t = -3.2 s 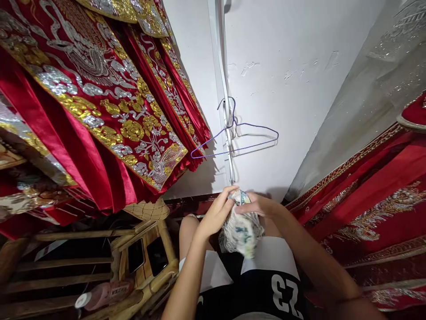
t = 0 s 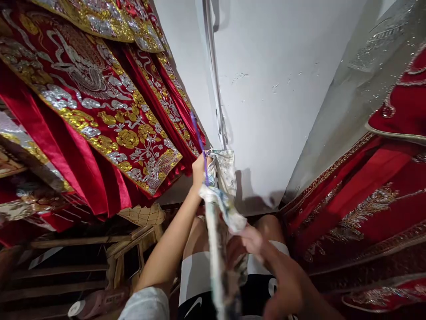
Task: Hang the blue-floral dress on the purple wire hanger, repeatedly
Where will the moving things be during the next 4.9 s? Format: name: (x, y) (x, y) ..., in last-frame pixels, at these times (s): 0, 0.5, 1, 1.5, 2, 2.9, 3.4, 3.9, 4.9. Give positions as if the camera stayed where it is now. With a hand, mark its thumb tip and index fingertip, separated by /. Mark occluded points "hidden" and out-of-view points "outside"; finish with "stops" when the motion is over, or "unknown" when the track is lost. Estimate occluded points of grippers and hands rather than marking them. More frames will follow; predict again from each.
blue-floral white dress: (221, 209) (210, 191) (224, 193) (217, 192) (223, 182) (226, 179) stops
purple wire hanger: (205, 164) (210, 155) (216, 145) stops
black smartphone: (150, 260) (150, 260) (150, 260) (150, 260) (150, 260) (149, 260) (177, 242) (218, 244) (208, 239)
right hand: outside/(234, 231) (251, 246)/(232, 228) (233, 219)/(234, 222) (235, 217)/(236, 230) (230, 187)/(231, 196) (231, 254)/(232, 256) (209, 234)/(205, 236) unknown

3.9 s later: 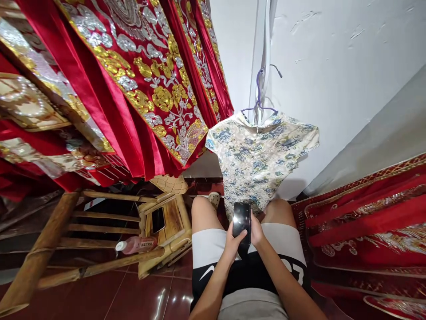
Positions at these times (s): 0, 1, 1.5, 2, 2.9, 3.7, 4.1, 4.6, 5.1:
blue-floral white dress: (256, 160) (256, 160) (256, 160) (256, 160) (258, 163) (260, 170) (260, 170) (258, 171) (243, 160)
black smartphone: (242, 222) (232, 215) (174, 226) (177, 224) stops
left hand: (245, 230)/(241, 220) (223, 219)/(226, 214) (167, 224)/(169, 225) (173, 224)/(170, 226) (248, 136)/(256, 122) (267, 131)/(273, 132) (267, 136)/(273, 135) (259, 137)/(261, 138) (184, 128)/(186, 129)

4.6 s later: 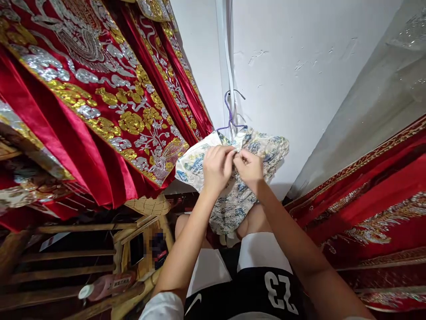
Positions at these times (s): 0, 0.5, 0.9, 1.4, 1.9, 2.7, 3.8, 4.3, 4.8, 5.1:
blue-floral white dress: (234, 185) (222, 174) (240, 192) (254, 222) (248, 256) (235, 198) (241, 186) (237, 184) (233, 182) (235, 173)
purple wire hanger: (231, 131) (231, 131) (231, 131) (231, 131) (231, 131) (231, 131) (238, 136) (234, 134) (229, 131) (192, 135)
left hand: (231, 153)/(233, 153) (159, 148)/(162, 149) (212, 200)/(212, 200) (251, 225)/(257, 219) (230, 222)/(239, 238) (207, 192)/(202, 190) (204, 145)/(206, 144) unknown
right hand: (233, 157)/(239, 167) (236, 191)/(241, 196) (245, 219)/(254, 231) (254, 211)/(237, 215) (240, 227)/(247, 234) (269, 162)/(258, 147) (284, 149)/(282, 132) unknown

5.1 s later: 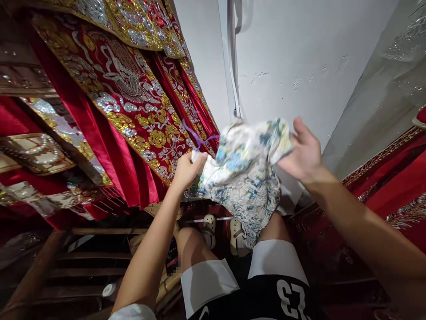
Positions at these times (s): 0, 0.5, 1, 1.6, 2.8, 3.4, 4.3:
blue-floral white dress: (243, 178) (187, 249) (234, 181) (236, 189) (240, 182) (250, 191) (255, 181)
purple wire hanger: (206, 147) (199, 202) (249, 137) (244, 148) stops
left hand: (205, 154)/(201, 165) (220, 152)/(234, 157) (224, 190)/(217, 181) (239, 219)/(233, 205) (252, 224)/(252, 230) (239, 177)/(239, 166) (213, 193)/(214, 190)
right hand: (294, 117)/(262, 137) (238, 198)/(230, 169) (264, 157)/(268, 139) (246, 216)/(247, 222) (253, 174)/(251, 180) (249, 165)/(246, 170) (263, 199)/(269, 212)

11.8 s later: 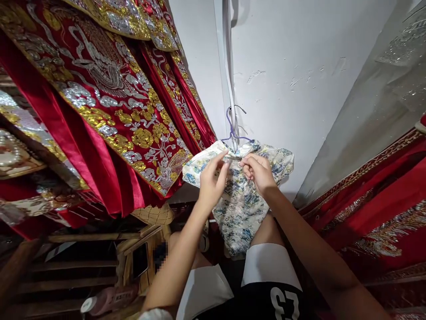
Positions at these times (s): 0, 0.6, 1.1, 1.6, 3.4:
blue-floral white dress: (238, 191) (231, 184) (240, 207) (249, 224) (239, 200)
right hand: (243, 161)/(242, 165) (245, 201)/(246, 207) (248, 241)/(250, 248) unknown

